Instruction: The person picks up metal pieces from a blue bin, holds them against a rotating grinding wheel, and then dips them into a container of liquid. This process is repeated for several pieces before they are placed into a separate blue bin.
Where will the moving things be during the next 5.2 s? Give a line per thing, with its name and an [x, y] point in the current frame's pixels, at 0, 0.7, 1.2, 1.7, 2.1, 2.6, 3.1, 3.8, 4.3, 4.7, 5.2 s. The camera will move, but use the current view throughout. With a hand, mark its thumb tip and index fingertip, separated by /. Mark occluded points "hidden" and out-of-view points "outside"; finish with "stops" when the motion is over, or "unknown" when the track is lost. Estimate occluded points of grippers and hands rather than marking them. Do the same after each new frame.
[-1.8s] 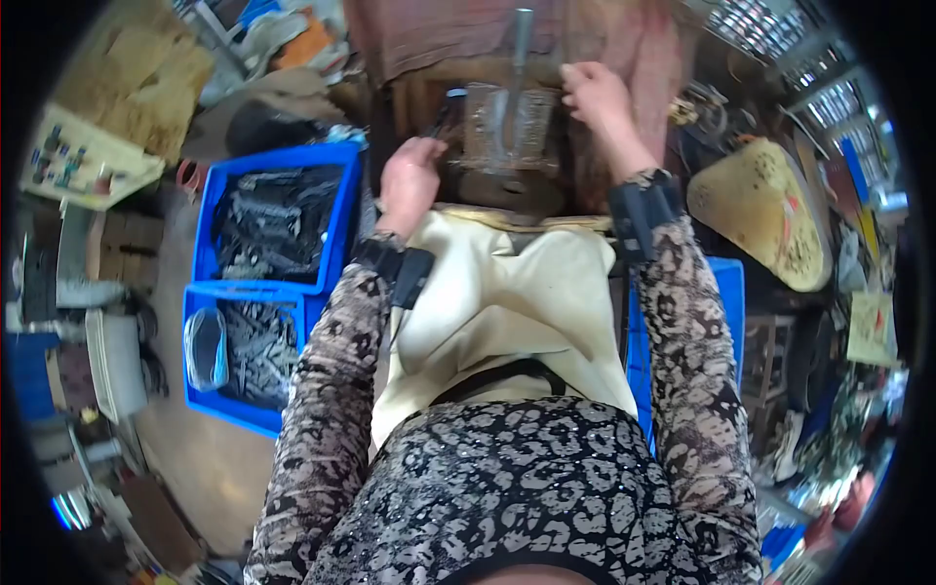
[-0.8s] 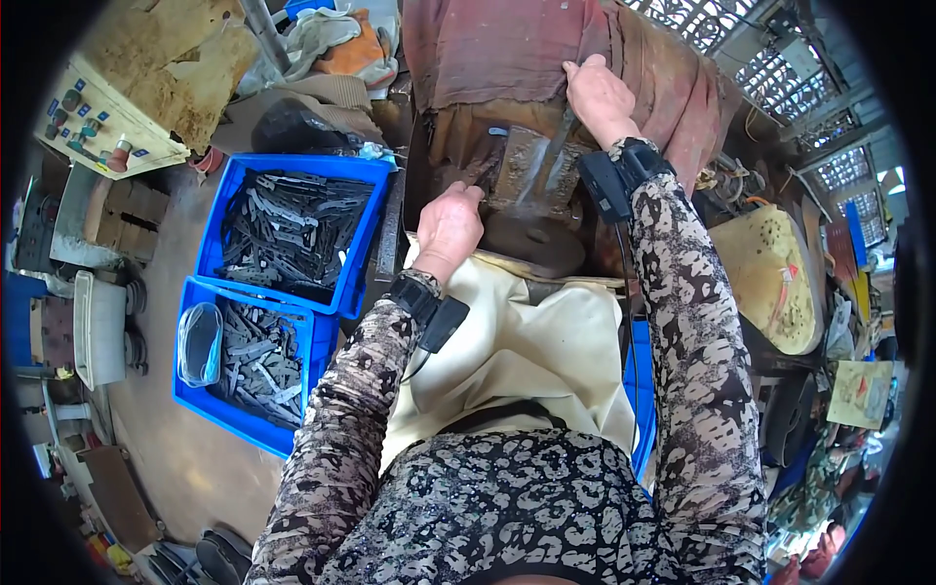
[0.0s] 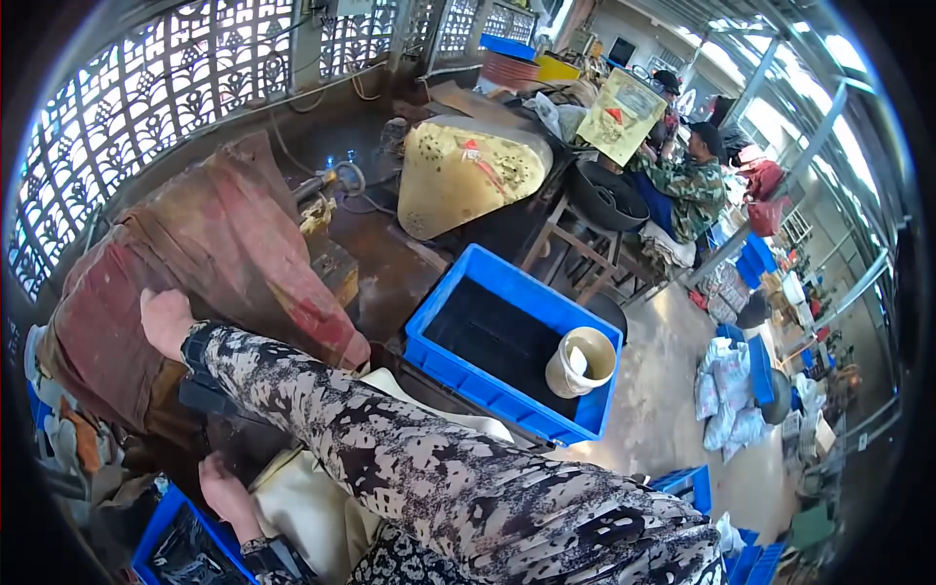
rusty metal grinding jig with lever handle: [246, 434] [244, 430] [241, 430] [239, 420] [256, 395] [269, 411] stops
thin dark metal pick: hidden hidden hidden hidden hidden hidden hidden [261, 337] [270, 338] [277, 339] [285, 340]
flat dark metal blade blank: hidden hidden hidden hidden hidden hidden hidden hidden [182, 412] [197, 428] [237, 406]
right hand: [155, 306]/[157, 304] [154, 305]/[156, 300] [154, 305]/[156, 301] [164, 310]/[168, 307] [260, 458]/[261, 437] [321, 482]/[320, 473] [318, 491]/[317, 473] [272, 354]/[280, 355] [296, 361]/[297, 358] [289, 369]/[292, 367] [296, 347]/[308, 346]

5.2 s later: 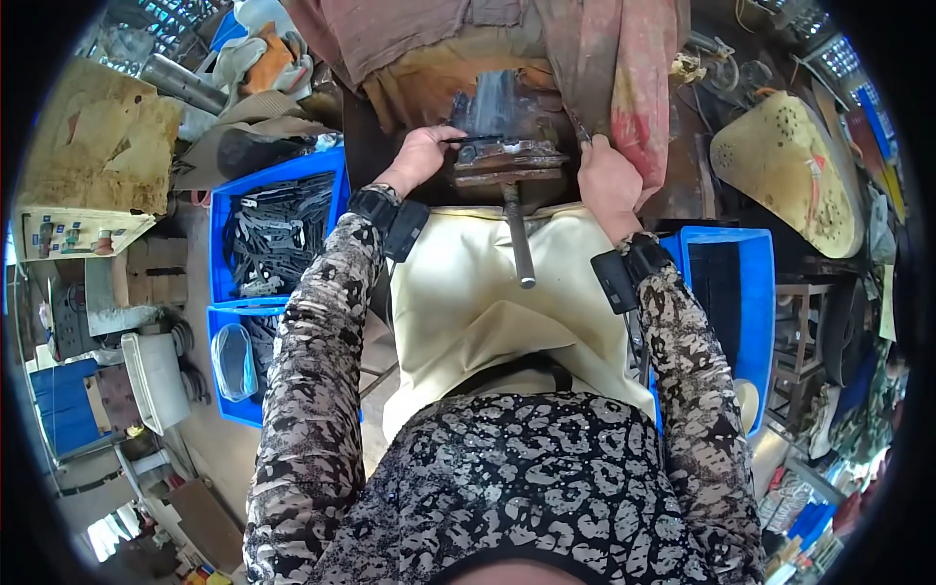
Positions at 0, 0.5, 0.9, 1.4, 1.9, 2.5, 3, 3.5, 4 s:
rusty metal grinding jig with lever handle: [507, 168] [507, 168] [507, 168] [507, 168] [524, 152] [504, 108] [501, 104] stops
left hand: [446, 148]/[464, 139] [453, 154]/[479, 141] [454, 164]/[468, 151] [455, 179]/[481, 157] [498, 235]/[520, 213] [480, 17]/[469, 3] [475, 13]/outside [385, 168]/[376, 139] [293, 277]/[278, 260]

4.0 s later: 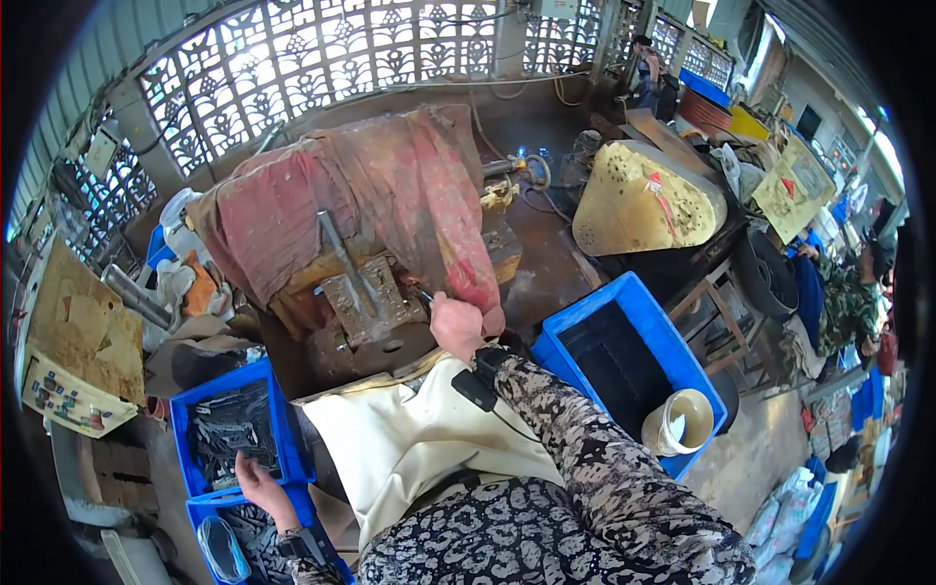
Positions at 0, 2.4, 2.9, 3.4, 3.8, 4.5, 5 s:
thin dark metal pick: [424, 297] [427, 297] [444, 281] [459, 266] [452, 277] [439, 297] [441, 294]
left hand: [253, 464]/[238, 451] [264, 502]/[254, 494] [262, 504]/[254, 498] [262, 517]/[258, 510] stops
right hand: [434, 306]/[441, 309] [435, 307]/[442, 309] [449, 303]/[456, 304] [460, 281]/[469, 273] [468, 284]/[475, 278] [447, 307]/[455, 309] [445, 305]/[454, 306]

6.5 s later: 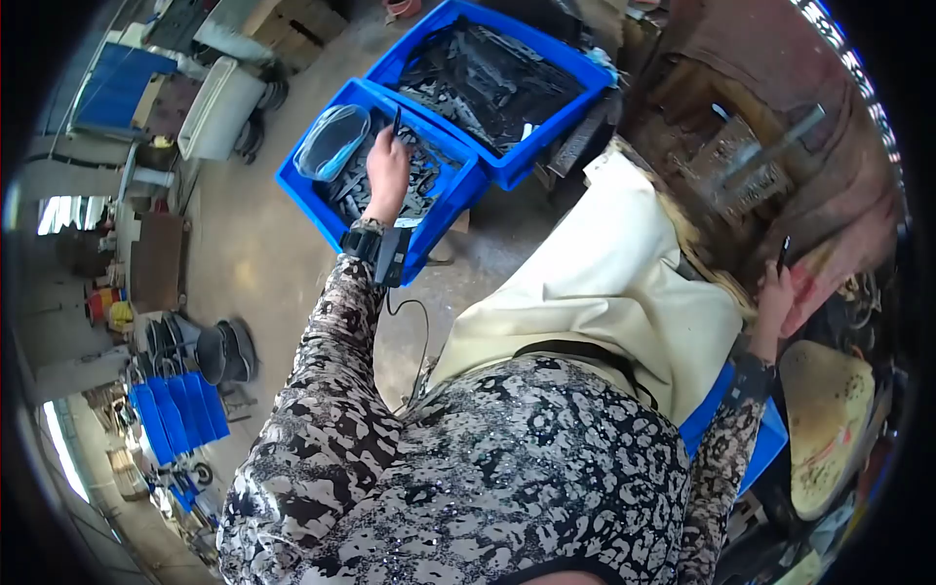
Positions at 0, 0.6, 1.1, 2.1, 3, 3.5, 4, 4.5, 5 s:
rusty metal grinding jig with lever handle: [736, 170] [736, 170] [736, 170] [736, 170] [735, 175] [738, 184] [736, 183] [730, 182] [750, 197]
thin dark metal pick: [782, 254] [786, 260] [773, 260] [809, 244] [826, 150] [825, 87] [827, 88] [825, 86] [836, 107]
flat dark metal blade blank: [396, 124] hidden hidden [704, 108] [696, 142] [709, 151] [711, 153] [707, 152] [720, 158]
left hand: [401, 142]/[403, 131] [442, 87]/[446, 79] [435, 88]/[434, 84] [672, 115]/[688, 99] [676, 158]/[700, 159] [676, 165]/[692, 166] [676, 165]/[695, 165] [677, 165]/[692, 166] [682, 173]/[705, 174]
right hand: [770, 264]/[765, 262] [778, 273]/[773, 276] [770, 273]/[767, 283] [801, 249]/[795, 254] [815, 86]/[826, 102] [829, 105]/[828, 115] [830, 105]/[827, 114] [828, 104]/[827, 114] [831, 113]/[831, 122]

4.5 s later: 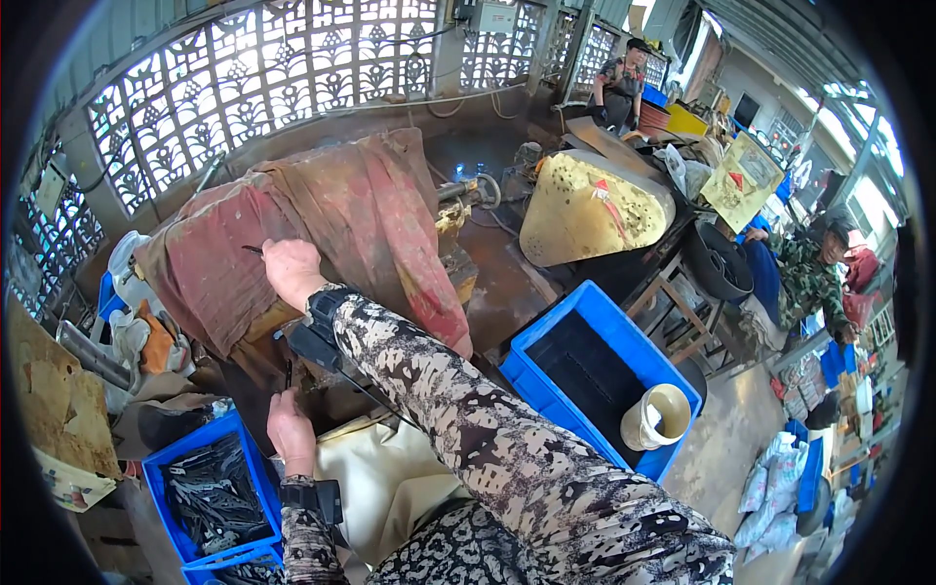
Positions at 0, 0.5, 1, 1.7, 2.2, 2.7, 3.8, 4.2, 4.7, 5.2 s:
rusty metal grinding jig with lever handle: [317, 358] [331, 343] [324, 346] [346, 375] [352, 388] [357, 379] [357, 379] [357, 379] [357, 379] [350, 388]
thin dark metal pick: [256, 250] [271, 243] [259, 244] [375, 444] [398, 437] [362, 351] [395, 331] hidden hidden hidden
flat dark metal blade blank: [288, 377] [291, 371] [287, 377] [292, 362] [306, 367] [322, 374] [339, 368] hidden hidden hidden
left hand: [292, 406]/[296, 393] [296, 406]/[300, 388] [296, 410]/[296, 391] [294, 388]/[296, 370] [310, 394]/[308, 400] [340, 393]/[335, 390] [316, 388]/[333, 369] [317, 383]/[335, 367] [301, 390]/[314, 375] [289, 406]/[286, 386]
right hand: [266, 254]/[275, 254] [273, 254]/[282, 251] [266, 251]/[277, 247] [389, 441]/[382, 431] [395, 445]/[394, 440] [350, 351]/[344, 354] [403, 339]/[406, 333] [404, 346]/[407, 339] [399, 350]/[400, 340] [378, 431]/[380, 412]

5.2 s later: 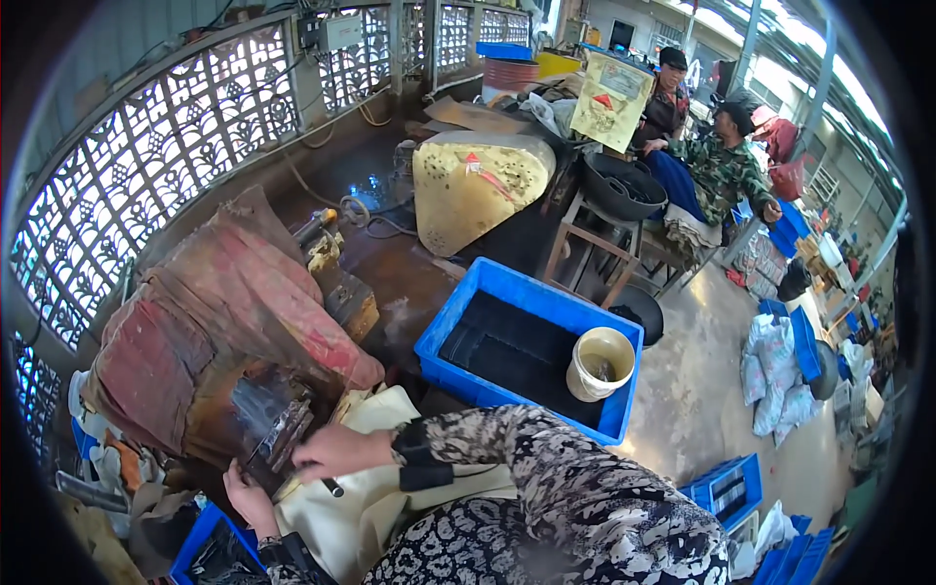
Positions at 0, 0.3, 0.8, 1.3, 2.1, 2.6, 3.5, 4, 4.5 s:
rusty metal grinding jig with lever handle: [281, 446] [285, 438] [289, 438] [267, 454] [266, 450] [269, 451] [259, 412] stops
thin dark metal pick: hidden [324, 499] [332, 503] [209, 416] [170, 361] [173, 351] hidden hidden hidden
right hand: [309, 478]/[306, 460] [338, 508]/[330, 488] [344, 498]/[333, 487] [225, 423]/[225, 408] [185, 363]/[187, 359] [186, 356]/[188, 349] [325, 387]/[326, 386] [330, 370]/[335, 367] [327, 366]/[330, 362]

